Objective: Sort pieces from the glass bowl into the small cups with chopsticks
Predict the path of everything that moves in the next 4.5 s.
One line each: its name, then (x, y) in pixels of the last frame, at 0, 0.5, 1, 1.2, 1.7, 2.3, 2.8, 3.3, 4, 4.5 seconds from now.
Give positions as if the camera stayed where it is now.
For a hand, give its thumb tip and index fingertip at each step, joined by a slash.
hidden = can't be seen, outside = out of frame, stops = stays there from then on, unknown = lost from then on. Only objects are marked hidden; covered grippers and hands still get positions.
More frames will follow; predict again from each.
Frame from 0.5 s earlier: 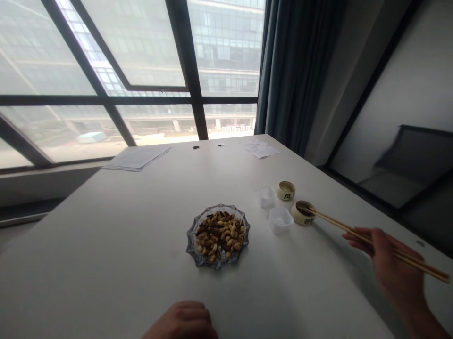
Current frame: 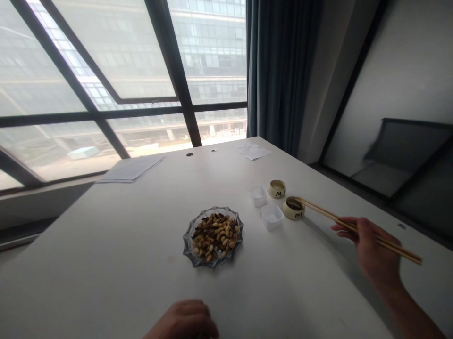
pair of wooden chopsticks: (355, 229) (320, 223) (240, 203) (229, 170) (249, 190) (244, 195) (235, 203) (273, 170) (263, 176) (234, 203)
right hand: (357, 217)/(342, 220) (319, 216)/(308, 216) (233, 206)/(234, 207) (222, 179)/(227, 181) (229, 183)/(236, 197) (229, 194)/(238, 203) (220, 200)/(233, 212) (256, 157)/(263, 175) (246, 167)/(251, 181) (220, 200)/(236, 211)

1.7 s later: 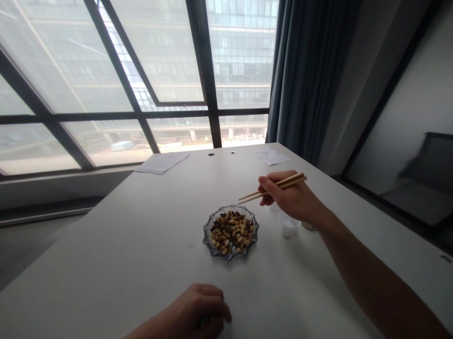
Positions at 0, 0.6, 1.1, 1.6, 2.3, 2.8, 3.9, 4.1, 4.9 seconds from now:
pair of wooden chopsticks: (273, 189) (265, 195) (256, 201) (295, 174) (286, 178) (255, 201) (295, 174) (285, 179) (254, 203)
right hand: (255, 180)/(259, 194) (252, 191)/(259, 201) (242, 196)/(252, 209) (281, 160)/(285, 178) (271, 168)/(273, 182) (243, 196)/(256, 209) (278, 165)/(283, 176) (270, 169)/(273, 182) (239, 197)/(247, 210)

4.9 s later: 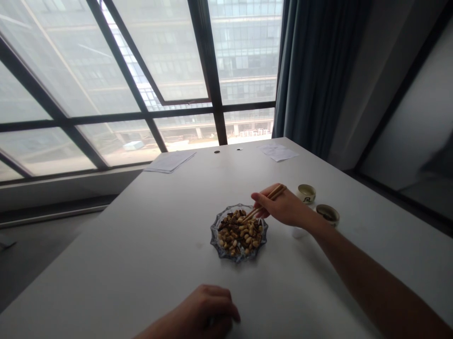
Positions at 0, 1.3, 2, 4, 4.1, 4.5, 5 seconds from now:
pair of wooden chopsticks: (263, 203) (279, 200) (259, 206) (263, 205) (272, 198) (328, 167) (309, 171)
pale yellow nut: hidden hidden hidden (244, 213) (248, 206) (301, 182) hidden
right hand: (247, 197)/(256, 211) (262, 192)/(269, 207) (246, 202)/(253, 214) (249, 201)/(260, 217) (258, 193)/(264, 209) (313, 158)/(316, 169) (293, 161)/(293, 174)

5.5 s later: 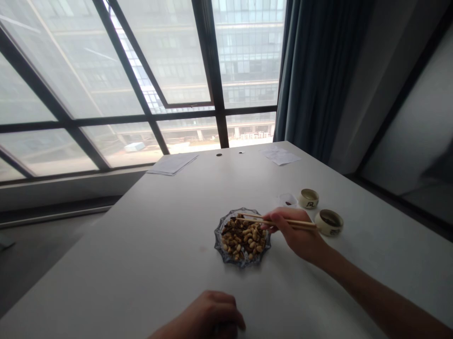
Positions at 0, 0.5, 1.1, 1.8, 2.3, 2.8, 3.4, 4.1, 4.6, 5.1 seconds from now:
pair of wooden chopsticks: (273, 221) (299, 247) (301, 254) (346, 242) (365, 229) (299, 251) (289, 255) (285, 256) (351, 216) (349, 213)
beige cashew piece: hidden hidden (259, 232) (276, 210) (305, 230) stops
small tan nut: hidden hidden hidden hidden hidden hidden hidden (245, 237) (297, 189) hidden
right hand: (270, 212)/(263, 223) (292, 238)/(285, 244) (291, 246)/(285, 257) (331, 224)/(320, 228) (346, 213)/(341, 216) (292, 245)/(285, 252) (281, 248)/(274, 252) (280, 249)/(270, 252) (350, 204)/(339, 206) (350, 203)/(340, 205)

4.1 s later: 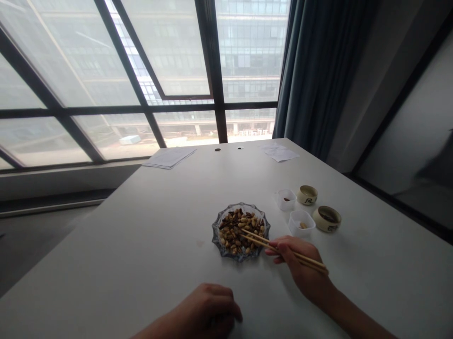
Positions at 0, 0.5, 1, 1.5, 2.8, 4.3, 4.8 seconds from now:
pair of wooden chopsticks: (284, 250) (350, 212) (348, 210) (299, 242) (282, 244) (288, 245) (284, 243)
small tan nut: (243, 232) (297, 185) hidden hidden hidden hidden hidden
right hand: (278, 244)/(268, 246) (350, 200)/(338, 202) (350, 199)/(340, 202) (298, 230)/(288, 238) (279, 237)/(270, 241) (281, 238)/(278, 250) (281, 233)/(273, 241)

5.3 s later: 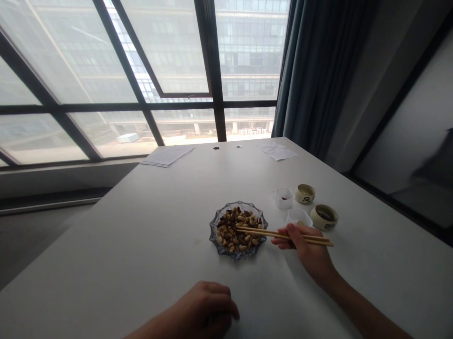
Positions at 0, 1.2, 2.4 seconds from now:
pair of wooden chopsticks: (283, 236) (333, 213) (281, 241)
right hand: (285, 224)/(278, 232) (336, 200)/(325, 206) (282, 234)/(275, 241)

